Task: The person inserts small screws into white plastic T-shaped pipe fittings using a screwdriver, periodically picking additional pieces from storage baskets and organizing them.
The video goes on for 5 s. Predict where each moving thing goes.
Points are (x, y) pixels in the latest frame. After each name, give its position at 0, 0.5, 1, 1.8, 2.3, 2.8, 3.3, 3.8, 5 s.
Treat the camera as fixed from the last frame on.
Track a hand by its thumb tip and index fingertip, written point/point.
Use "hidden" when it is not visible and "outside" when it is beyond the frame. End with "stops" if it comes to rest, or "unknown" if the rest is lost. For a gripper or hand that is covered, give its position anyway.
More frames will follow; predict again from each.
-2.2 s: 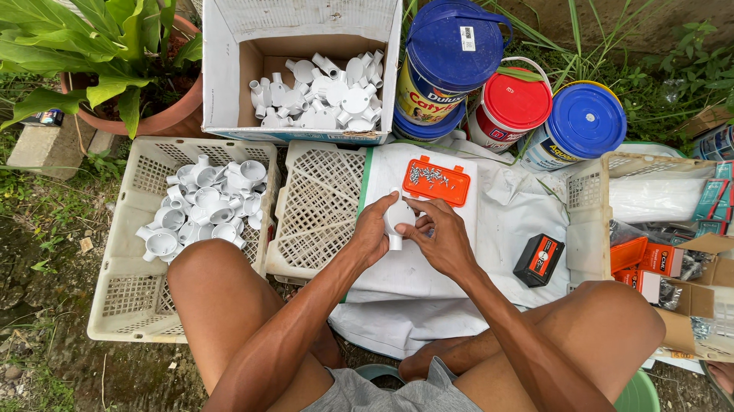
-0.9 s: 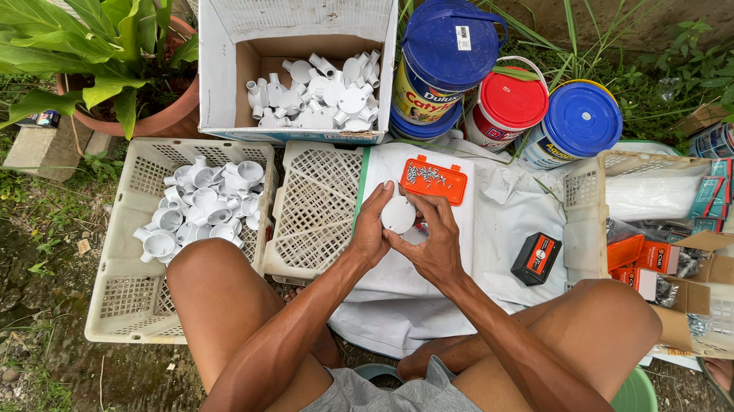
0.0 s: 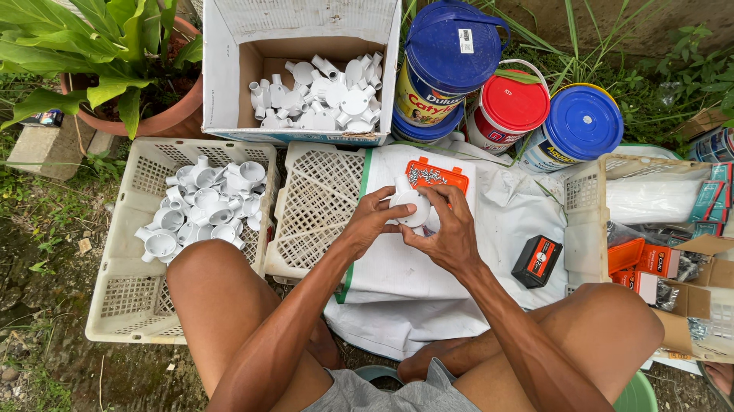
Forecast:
white plastic pipe fitting with round lid: (409, 208) (404, 211) (395, 208) (388, 207) (392, 202) (397, 201) (392, 201) (392, 200) (370, 191)
small silver screw: hidden hidden hidden hidden (399, 218) (402, 219) (400, 218) (400, 218) (388, 206)
left hand: (412, 208)/(409, 193) (413, 218)/(409, 198) (400, 209)/(394, 193) (395, 210)/(386, 194) (402, 203)/(391, 187) (408, 205)/(397, 191) (403, 205)/(391, 194) (405, 205)/(392, 192) (376, 194)/(363, 182)
right hand: (402, 223)/(419, 187) (401, 231)/(410, 190) (420, 208)/(429, 178) (453, 192)/(449, 186) (406, 220)/(400, 213) (408, 222)/(402, 218) (407, 222)/(399, 218) (405, 221)/(400, 218) (435, 225)/(436, 222)

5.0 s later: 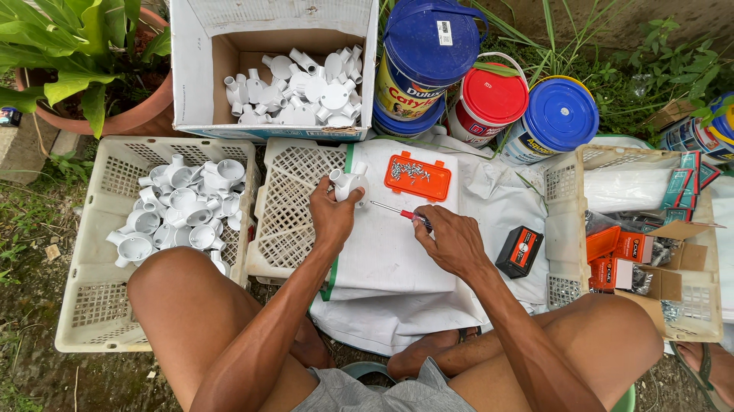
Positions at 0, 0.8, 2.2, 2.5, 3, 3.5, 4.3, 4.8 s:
screwdriver with blue and red handle: (408, 215) (403, 219) (403, 225) (398, 217) (402, 225) (398, 217) (394, 221) (404, 228)
left hand: (357, 189)/(344, 177) (363, 195)/(350, 185) (367, 201)/(355, 185) (359, 198)/(347, 189) (365, 202)/(355, 191) (358, 198)/(347, 187) (354, 200)/(345, 189) (367, 206)/(359, 190)
right hand: (417, 219)/(418, 216) (408, 224)/(409, 215) (399, 229)/(409, 230) (400, 222)/(402, 210) (400, 221)/(403, 240) (401, 221)/(402, 208) (397, 227)/(396, 210) (400, 241)/(407, 218)

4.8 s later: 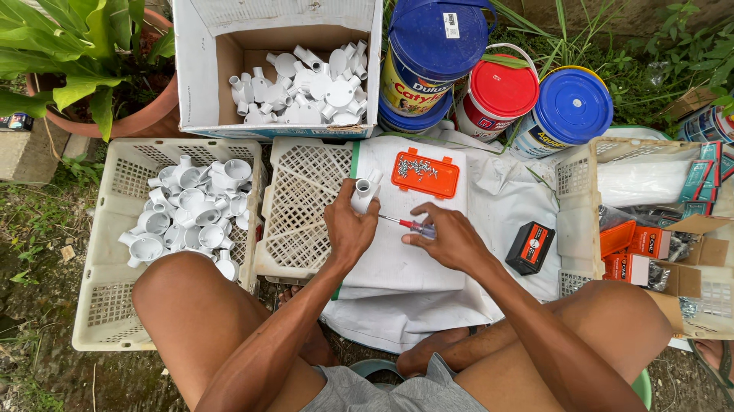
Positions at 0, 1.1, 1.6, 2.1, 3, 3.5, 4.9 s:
white plastic pipe fitting with round lid: (366, 195) (359, 187) (360, 193) (352, 184) (358, 184) (362, 190) (356, 182)
screwdriver with blue and red handle: (411, 225) (410, 214) (404, 222) (399, 209) (408, 210) (414, 213) (403, 211)
left hand: (374, 203)/(365, 186) (371, 194)/(357, 175) (372, 199)/(360, 175) (363, 187)/(348, 167) (371, 186)/(354, 169) (376, 188)/(358, 174) (369, 183)/(352, 167)
right hand: (407, 238)/(414, 215) (414, 219)/(413, 207) (408, 218)/(404, 225) (401, 213)/(405, 205) (409, 215)/(406, 208) (413, 215)/(412, 210) (405, 214)/(402, 206)

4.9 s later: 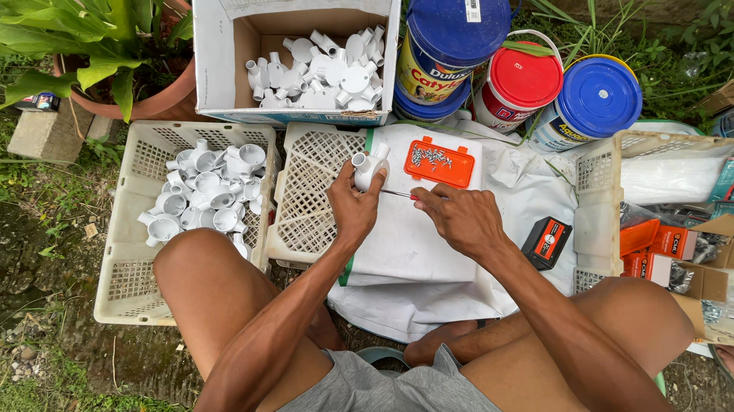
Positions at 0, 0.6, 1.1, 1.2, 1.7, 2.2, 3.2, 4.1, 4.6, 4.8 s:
white plastic pipe fitting with round lid: (369, 169) (374, 172) (372, 175) (372, 174) (373, 168) (390, 193) (402, 199) stops
screwdriver with blue and red handle: (416, 198) (422, 198) (418, 204) (417, 203) (424, 205) (439, 205) hidden hidden hidden hidden
left hand: (383, 170)/(366, 154) (387, 173)/(372, 158) (384, 177)/(371, 163) (384, 177)/(369, 163) (377, 158)/(369, 154) (396, 188)/(388, 179) (411, 193)/(405, 186) (409, 197)/(403, 187) (411, 202)/(404, 187) (410, 210)/(401, 186)
right hand: (418, 203)/(416, 195) (423, 204)/(416, 195) (419, 203)/(413, 201) (419, 203)/(415, 200) (427, 210)/(427, 196) (452, 166)/(450, 160) (410, 189)/(409, 176) (411, 187)/(407, 183) (415, 192)/(408, 186) (415, 192)/(411, 188)

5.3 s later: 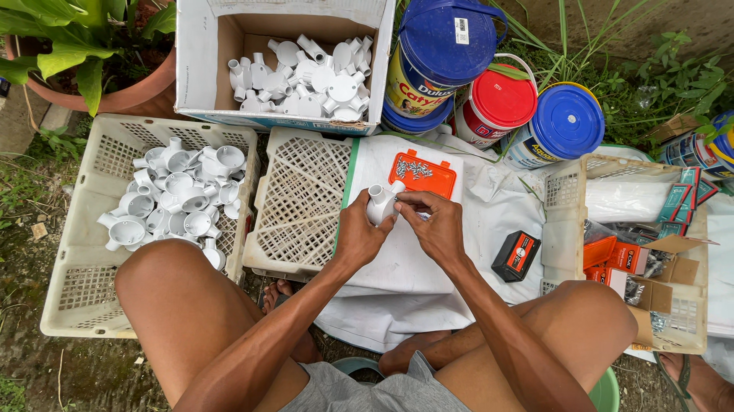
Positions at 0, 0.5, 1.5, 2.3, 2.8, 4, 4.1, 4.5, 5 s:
white plastic pipe fitting with round lid: (383, 203) (383, 200) (381, 200) (360, 193) (364, 195) stops
small silver screw: (396, 199) (394, 197) (393, 197) (377, 191) (380, 193) hidden hidden hidden hidden
left hand: (393, 219)/(380, 196) (393, 214)/(378, 188) (391, 214)/(379, 187) (368, 199)/(357, 175) (376, 204)/(365, 178) (367, 201)/(358, 178) (368, 203)/(360, 178) (368, 206)/(369, 177) (368, 208)/(364, 182)
right hand: (396, 205)/(397, 195) (398, 199)/(396, 194) (394, 198)/(397, 190) (427, 224)/(424, 220) (424, 222)/(425, 217) (416, 218)/(423, 206) (417, 216)/(422, 204) (411, 221)/(408, 229) (414, 221)/(409, 213)

